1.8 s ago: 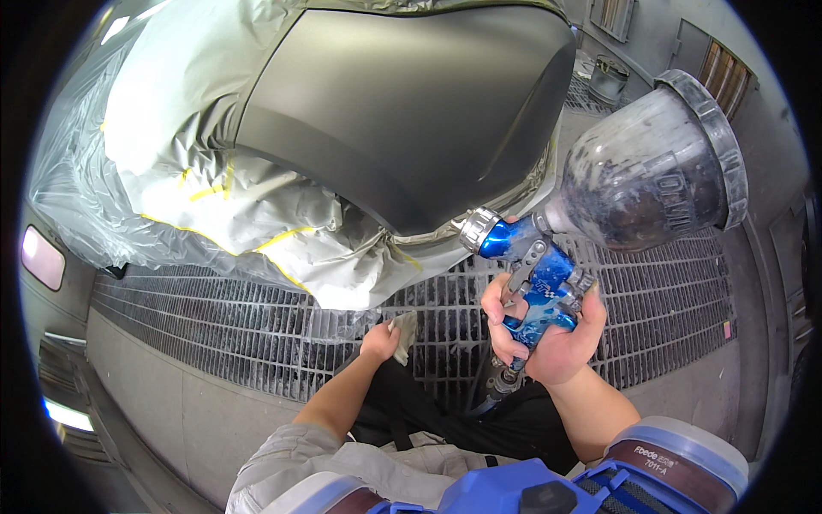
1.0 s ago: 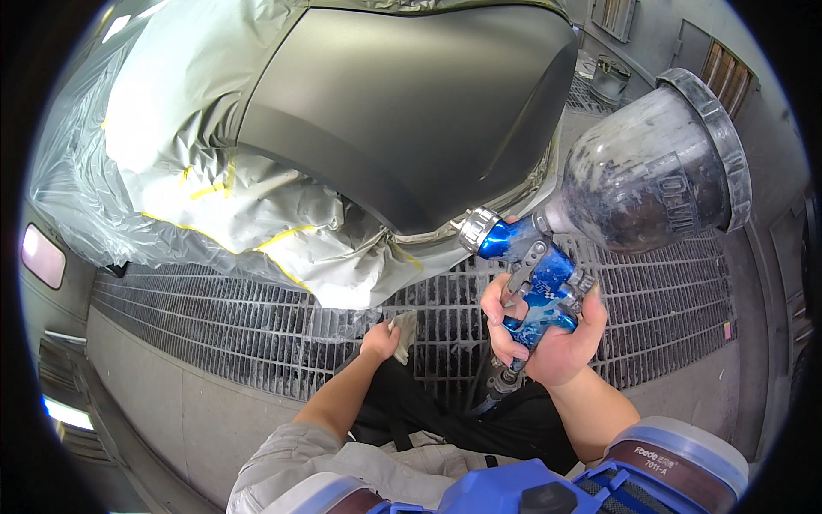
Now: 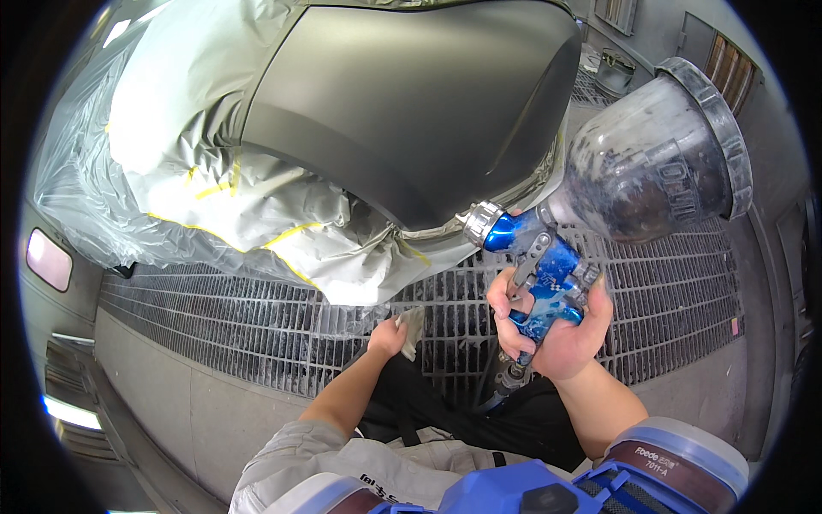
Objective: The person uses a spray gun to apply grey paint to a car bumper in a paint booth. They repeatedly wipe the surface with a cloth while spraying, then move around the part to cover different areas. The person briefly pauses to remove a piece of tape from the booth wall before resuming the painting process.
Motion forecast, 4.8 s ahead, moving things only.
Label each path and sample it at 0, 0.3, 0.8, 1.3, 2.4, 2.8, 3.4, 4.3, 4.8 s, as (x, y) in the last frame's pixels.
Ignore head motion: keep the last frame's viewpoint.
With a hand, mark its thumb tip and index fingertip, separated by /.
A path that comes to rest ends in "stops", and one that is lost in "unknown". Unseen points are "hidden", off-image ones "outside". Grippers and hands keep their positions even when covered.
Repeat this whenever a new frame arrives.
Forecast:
right hand: (616, 266)/(503, 293) (611, 268)/(501, 289) (610, 266)/(502, 286) (604, 270)/(495, 293) (599, 262)/(491, 287) (597, 260)/(494, 283) (599, 264)/(494, 282) (603, 262)/(496, 289) (611, 263)/(500, 292)

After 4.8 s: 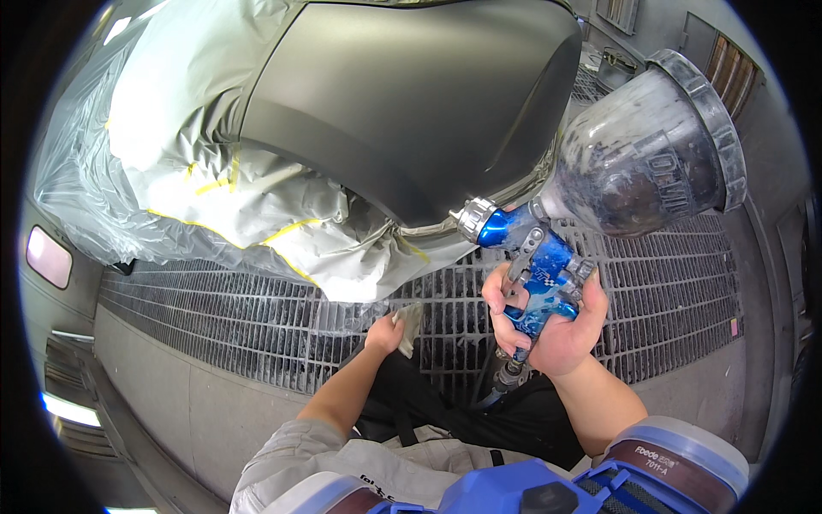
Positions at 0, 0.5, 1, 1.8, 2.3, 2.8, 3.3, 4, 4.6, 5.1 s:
off-white wiping cloth: (408, 327) (409, 326) (408, 326) (409, 325) (403, 319) (421, 326) (347, 246) (253, 72) (248, 56) (400, 108)
right hand: (608, 262)/(496, 291) (606, 259)/(497, 284) (601, 257)/(498, 279) (606, 263)/(499, 282) (613, 256)/(506, 280) (606, 254)/(510, 284) (602, 254)/(502, 283) (609, 264)/(502, 280) (605, 266)/(507, 289) (606, 261)/(511, 279)

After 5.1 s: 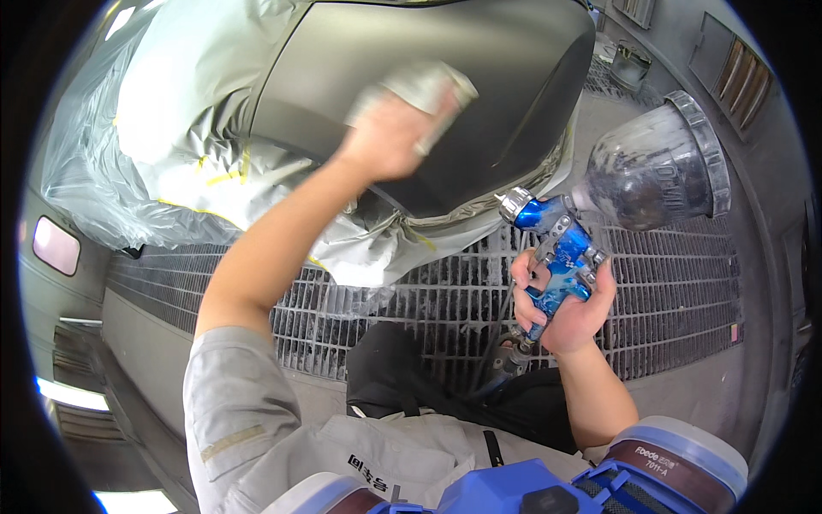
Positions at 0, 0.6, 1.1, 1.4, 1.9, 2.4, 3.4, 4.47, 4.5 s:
blue spray gun with paint cup: (569, 229) (567, 226) (578, 220) (572, 220) (582, 214) (583, 213) (575, 218) (544, 230) (543, 230)
off-white wiping cloth: (421, 100) (492, 103) (317, 43) (446, 28) (458, 179) (487, 24) (477, 144) (284, 70) (280, 73)
left hand: (417, 136)/(436, 102) (493, 150)/(526, 112) (379, 47)/(356, 6) (503, 54)/(491, 11) (440, 210)/(471, 191) (516, 61)/(528, 27) (462, 183)/(485, 159) (330, 115)/(342, 72) (313, 107)/(324, 64)
right hand: (614, 254)/(526, 267) (604, 254)/(525, 258) (603, 246)/(534, 248) (602, 251)/(530, 246) (610, 243)/(541, 241) (614, 241)/(547, 238) (609, 243)/(540, 235) (584, 246)/(512, 273) (586, 246)/(513, 273)

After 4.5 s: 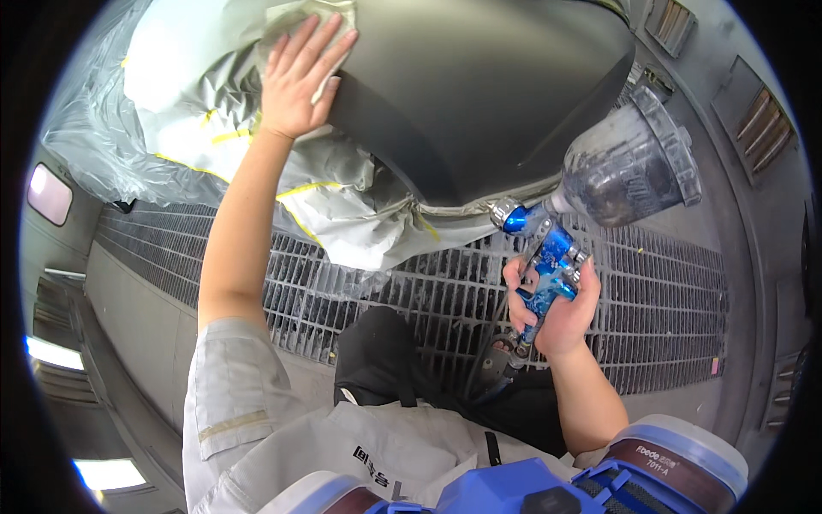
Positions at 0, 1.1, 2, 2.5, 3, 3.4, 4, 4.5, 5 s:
blue spray gun with paint cup: (555, 230) (560, 243) (579, 229) (577, 230) (576, 249) (567, 239) (569, 297) (653, 380) (597, 329)
off-white wiping cloth: (310, 35) (398, 70) (405, 59) (458, 128) (395, 138) (434, 164) (488, 385) (535, 428) (507, 393)
left hand: (338, 74)/(356, 32) (430, 114)/(450, 74) (420, 104)/(444, 66) (456, 176)/(490, 146) (393, 164)/(421, 140) (435, 200)/(457, 174) (511, 396)/(519, 392) (554, 451)/(560, 445) (527, 410)/(539, 404)
right hand: (595, 252)/(519, 269) (600, 265)/(525, 268) (611, 248)/(549, 240) (613, 248)/(542, 251) (614, 270)/(545, 257) (606, 261)/(536, 256) (607, 321)/(536, 317) (677, 426)/(606, 393) (629, 360)/(564, 341)

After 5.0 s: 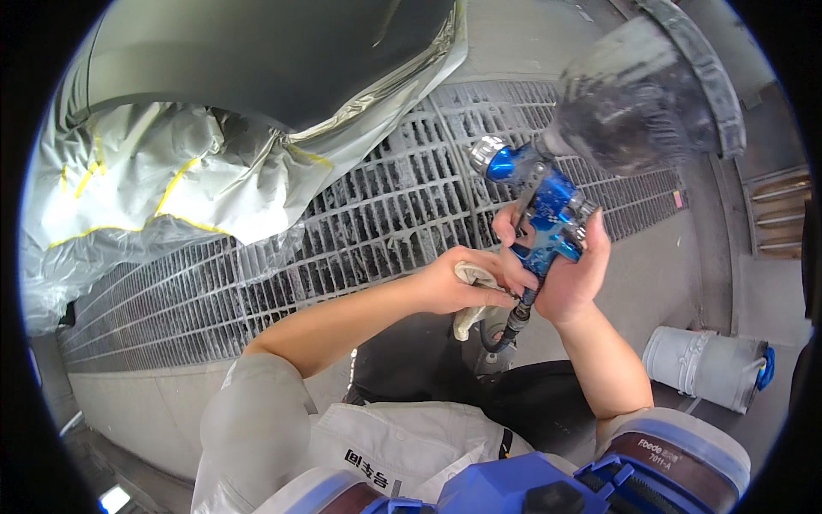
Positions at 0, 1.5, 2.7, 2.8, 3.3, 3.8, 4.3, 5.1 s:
blue spray gun with paint cup: (550, 180) (457, 194) (487, 155) (465, 166) (457, 182) (474, 176) (502, 173) (478, 157)
off-white wiping cloth: (474, 296) (436, 307) (409, 324) (407, 324) (404, 322) (393, 325) (386, 322) (390, 316)
left hand: (506, 305)/(516, 293) (458, 302)/(456, 292) (437, 321)/(429, 314) (436, 320)/(428, 314) (433, 318)/(426, 312) (424, 321)/(418, 312) (417, 317)/(411, 311) (418, 309)/(411, 302)
right hand: (607, 205)/(513, 209) (496, 198)/(441, 229) (523, 166)/(465, 189) (508, 175)/(448, 210) (520, 189)/(442, 232) (547, 194)/(443, 233) (565, 193)/(458, 225) (521, 165)/(455, 201)

